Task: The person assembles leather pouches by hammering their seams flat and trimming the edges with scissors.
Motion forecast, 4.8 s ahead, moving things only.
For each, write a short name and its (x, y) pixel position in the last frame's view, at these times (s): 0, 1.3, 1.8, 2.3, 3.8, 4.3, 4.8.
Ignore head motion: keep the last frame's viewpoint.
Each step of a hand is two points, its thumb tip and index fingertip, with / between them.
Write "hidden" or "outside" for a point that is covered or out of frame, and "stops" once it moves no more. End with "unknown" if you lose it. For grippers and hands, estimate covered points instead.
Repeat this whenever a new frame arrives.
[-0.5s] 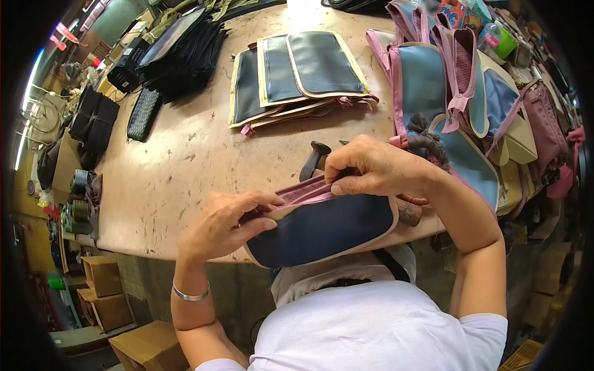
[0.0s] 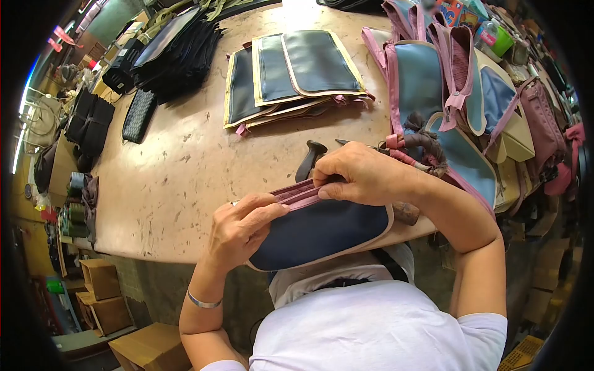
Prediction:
navy and pink zippered pouch: (318, 227) (321, 230) (320, 233) (316, 240) (245, 188) (246, 190) (250, 181)
hammer with wooden handle: (313, 160) (313, 160) (313, 160) (313, 160) (323, 171) (294, 161) (299, 191)
left hand: (266, 217)/(285, 206) (274, 212)/(276, 203) (275, 215)/(273, 207) (267, 215)/(274, 196) (232, 191)/(244, 155) (233, 188)/(249, 176) (248, 177)/(257, 154)
right hand: (325, 194)/(323, 187) (301, 201)/(303, 193) (294, 206)/(297, 199) (291, 211)/(292, 203) (320, 185)/(304, 152) (297, 182)/(284, 155) (306, 203)/(287, 173)

